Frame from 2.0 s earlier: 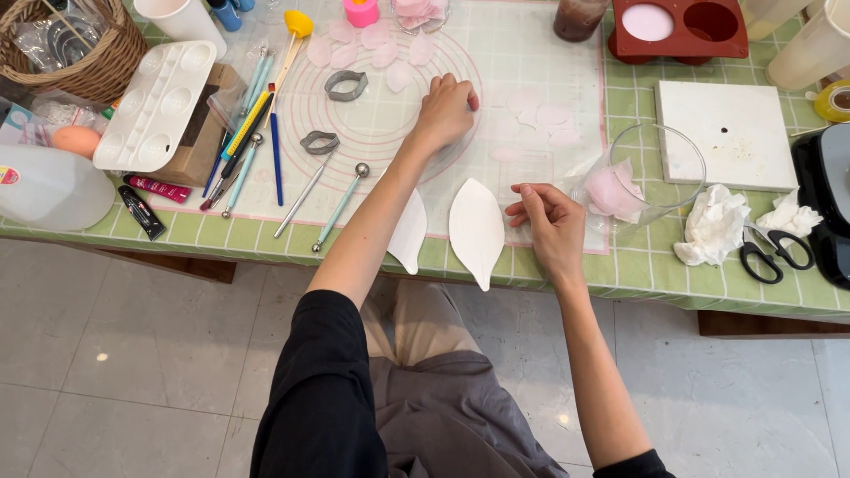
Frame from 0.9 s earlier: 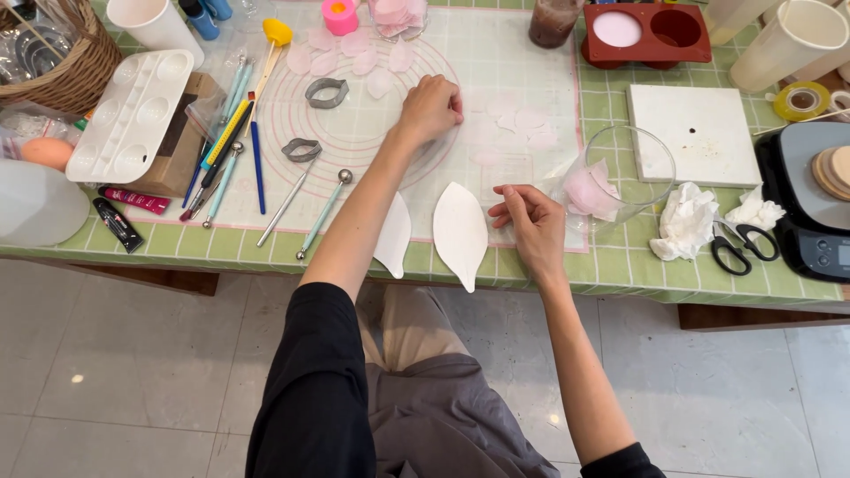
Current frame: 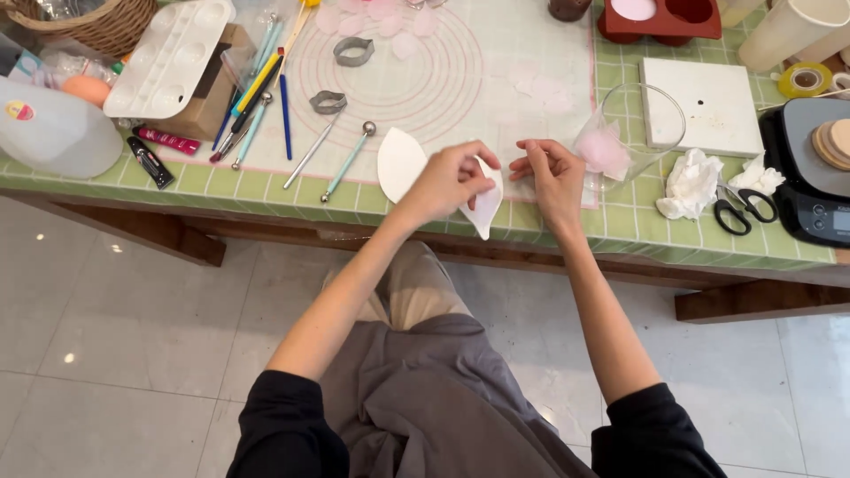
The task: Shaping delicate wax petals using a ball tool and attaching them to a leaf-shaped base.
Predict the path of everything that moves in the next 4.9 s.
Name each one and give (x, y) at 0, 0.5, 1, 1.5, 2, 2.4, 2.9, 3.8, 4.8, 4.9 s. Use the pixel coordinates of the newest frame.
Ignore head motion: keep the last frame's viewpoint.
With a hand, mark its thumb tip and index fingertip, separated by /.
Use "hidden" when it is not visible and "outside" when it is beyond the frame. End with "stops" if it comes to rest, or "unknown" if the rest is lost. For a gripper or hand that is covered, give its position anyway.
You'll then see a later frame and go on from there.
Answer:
white leaf-shaped silicone mold half: (400, 165) (400, 165) (400, 165) (400, 165) (410, 170) (491, 154) (490, 188) (487, 187) (482, 175) (483, 174)
white leaf-shaped silicone mold half: (483, 195) (483, 195) (483, 195) (483, 195) (483, 195) (483, 195) hidden hidden (489, 216) (486, 211)
left hand: (491, 184)/(493, 170) (488, 187)/(489, 176) (484, 184)/(484, 172) (481, 182)/(480, 170) (402, 185)/(382, 176) (466, 166)/(457, 140) (477, 201)/(464, 179) (478, 259)/(494, 237) (490, 215)/(487, 207) (493, 232)/(485, 193)
right hand: (531, 144)/(518, 145) (501, 235)/(499, 216) (494, 245)/(490, 228) (495, 246)/(489, 228) (509, 215)/(504, 202) (524, 158)/(513, 157) (512, 183)/(514, 174) (508, 187)/(515, 176) (504, 218)/(499, 206) (502, 217)/(501, 205)

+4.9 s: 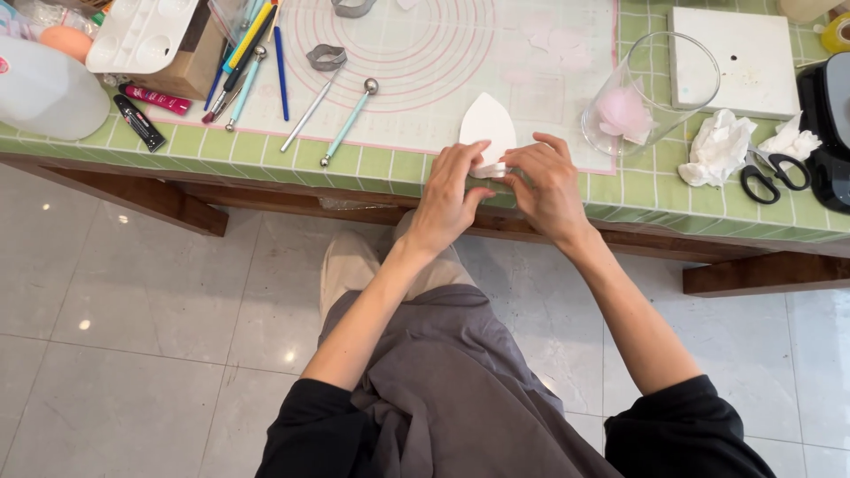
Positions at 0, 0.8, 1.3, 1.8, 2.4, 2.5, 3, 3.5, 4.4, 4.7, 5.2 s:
white leaf-shaped silicone mold half: (487, 131) (488, 128) (495, 125) (495, 127) (495, 125) (494, 125) (494, 124) (496, 124) (501, 120) stops
white leaf-shaped silicone mold half: (489, 174) (486, 163) (486, 162) (474, 164) (477, 148) (469, 154) (469, 151) (470, 151) (476, 140) (483, 129) (489, 125)
left hand: (497, 191)/(489, 149) (484, 156)/(484, 156) (475, 153)/(485, 145) (469, 154)/(471, 148) (472, 148)/(477, 143) (468, 148)/(475, 142) (471, 151)/(479, 140) (489, 157)/(483, 141) (487, 155)/(485, 136) (495, 155)/(494, 130) (480, 139)/(482, 130)
right hand: (507, 177)/(506, 164) (508, 167)/(501, 146) (516, 156)/(505, 143) (506, 169)/(500, 149) (511, 156)/(504, 141) (504, 165)/(501, 144) (509, 161)/(497, 140) (510, 163)/(501, 136) (517, 152)/(504, 134) (511, 148)/(505, 129) (504, 145)/(505, 131)

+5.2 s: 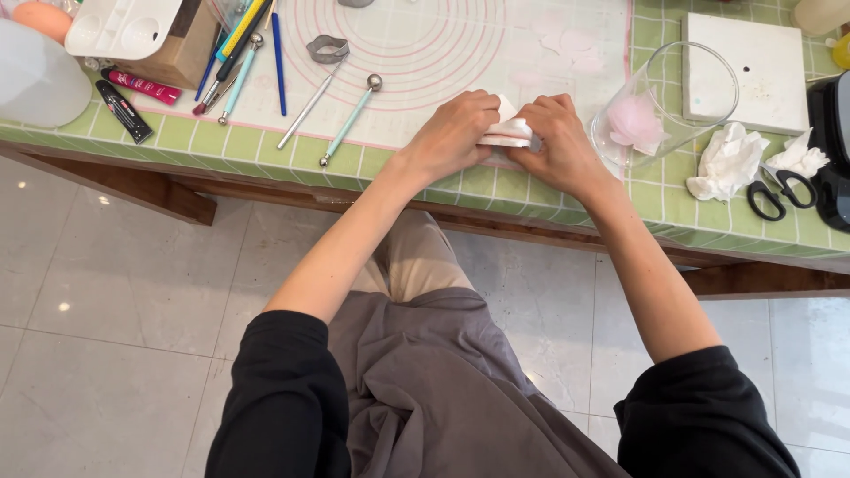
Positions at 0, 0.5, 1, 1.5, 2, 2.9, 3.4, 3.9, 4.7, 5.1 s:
white leaf-shaped silicone mold half: (509, 121) (503, 121) (499, 125) (501, 128) (507, 140) (505, 146) (506, 161) (499, 159) (507, 149) (509, 146)
white leaf-shaped silicone mold half: (503, 142) (500, 144) (494, 157) (498, 160) hidden hidden hidden hidden (500, 202) (498, 188)
left hand: (484, 142)/(487, 133) (491, 146)/(490, 134) (487, 158)/(492, 134) (486, 148)/(491, 142) (510, 183)/(496, 159) (518, 166)/(492, 168) (512, 175)/(488, 181) (496, 201)/(478, 181) (518, 151)/(507, 154) (511, 136)/(501, 137)
right hand: (509, 150)/(510, 135) (507, 147)/(502, 129) (508, 150)/(500, 133) (503, 157)/(506, 140) (522, 169)/(514, 153) (508, 177)/(512, 162) (521, 188)/(491, 190) (517, 196)/(487, 199) (490, 210)/(479, 187) (490, 210)/(481, 184)

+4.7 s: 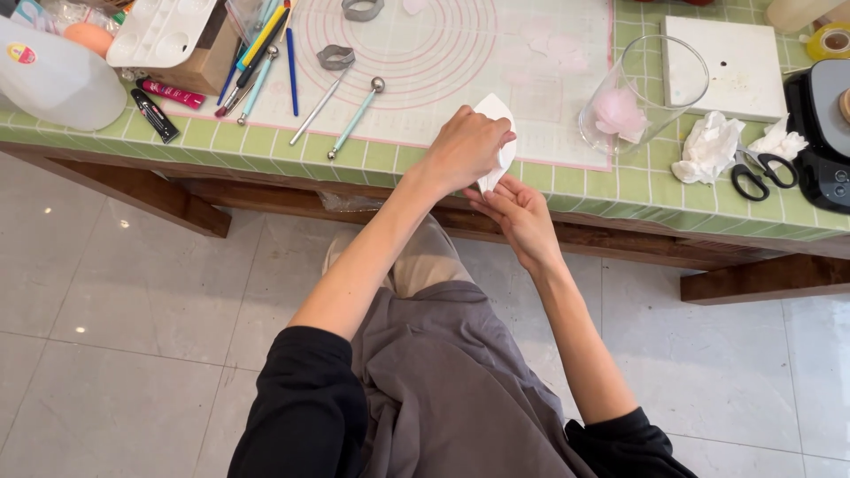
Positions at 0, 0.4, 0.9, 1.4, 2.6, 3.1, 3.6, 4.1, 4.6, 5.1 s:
thin pink wax petal: hidden (490, 152) (490, 152) (490, 152) (479, 115) (538, 194) (534, 194) (529, 193) (540, 196) (547, 193)
white leaf-shaped silicone mold half: (497, 127) (499, 123) (466, 87) (427, 112) stops
white leaf-shaped silicone mold half: (491, 173) (489, 160) (484, 143) (491, 135) stops
teal ball tool with large steel tip: (355, 119) (355, 119) (355, 119) (355, 119) (355, 119) (355, 119) (355, 109) (509, 239) (508, 242) (425, 197)
left hand: (510, 137)/(501, 142) (503, 122)/(494, 125) (440, 46)/(451, 58) (462, 169)/(454, 150) (472, 119)/(475, 116) (520, 215)/(526, 204) (349, 115)/(346, 109) (528, 224)/(528, 209) (528, 221)/(523, 213) (446, 182)/(421, 189)
right hand: (487, 193)/(476, 173) (487, 193)/(477, 171) (491, 182)/(477, 171) (493, 176)/(484, 169) (559, 147)/(528, 140) (599, 159)/(513, 129) (556, 158)/(515, 117) (587, 156)/(522, 114) (609, 165)/(532, 107) (616, 158)/(530, 114)

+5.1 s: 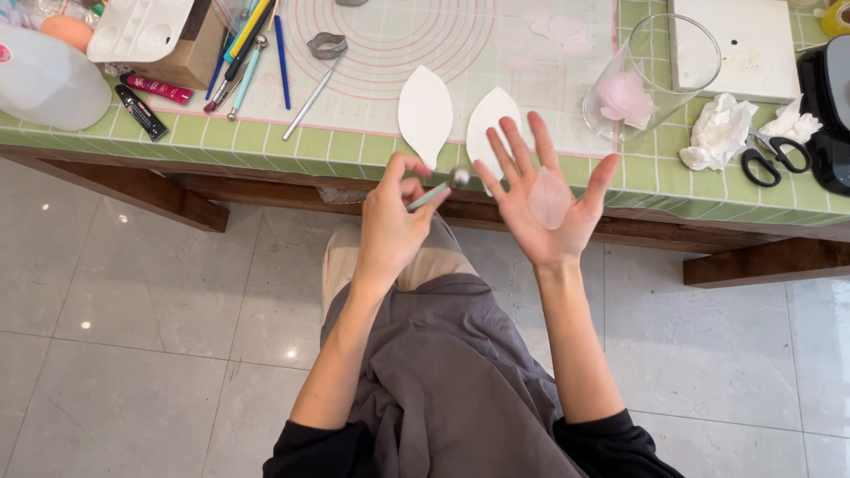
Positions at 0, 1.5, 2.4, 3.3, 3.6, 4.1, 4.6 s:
thin pink wax petal: (549, 198) (525, 210) (530, 210) (522, 212) (519, 203) (526, 209) (537, 208)
teal ball tool with large steel tip: (422, 200) (487, 208) (478, 212) (467, 203) (476, 211) (479, 221) (482, 231)
left hand: (444, 184)/(419, 191) (491, 213)/(476, 218) (484, 216)/(473, 214) (477, 206)/(451, 209) (482, 212)/(467, 216) (484, 226)/(465, 235) (483, 236)/(476, 240)
right hand: (620, 159)/(530, 112) (598, 164)/(519, 135) (597, 159)/(524, 134) (564, 159)/(502, 148) (571, 158)/(506, 141) (582, 162)/(516, 142) (594, 154)/(526, 134)

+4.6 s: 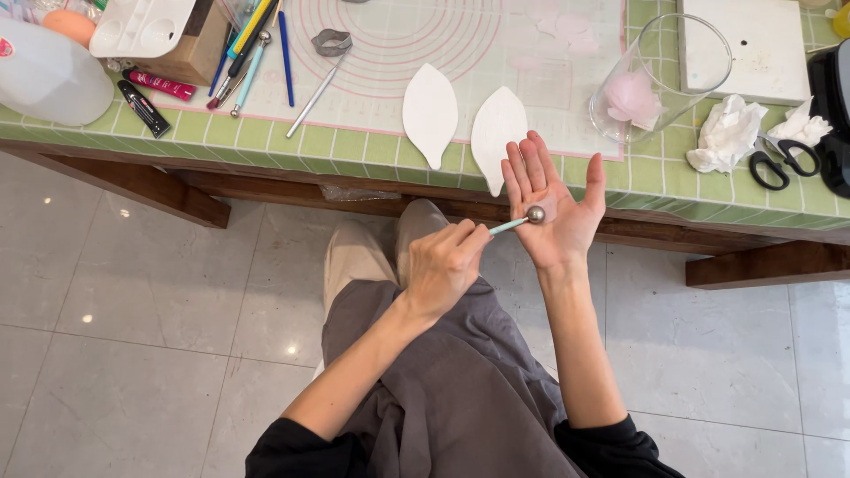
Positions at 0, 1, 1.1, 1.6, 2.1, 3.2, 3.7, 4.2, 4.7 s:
thin pink wax petal: (542, 208) (533, 190) (532, 190) (527, 196) (517, 196) (503, 194) (496, 182) (493, 195) (489, 194)
teal ball tool with large steel tip: (487, 232) (475, 209) (474, 210) (474, 203) (469, 202) (350, 98) stops
left hand: (487, 237)/(480, 241) (484, 213)/(465, 214) (484, 211)/(466, 215) (469, 197)/(467, 215) (475, 200)/(450, 220) (463, 143)/(459, 138) (493, 172)/(482, 168) (477, 187)/(482, 170) (467, 177)/(477, 161)
right hand: (601, 154)/(532, 134) (539, 203)/(533, 133) (541, 207)/(533, 135) (529, 211)/(517, 143) (516, 214)/(502, 152) (501, 189)/(500, 128) (499, 181)/(491, 154) (502, 190)/(483, 182) (500, 191)/(479, 180)

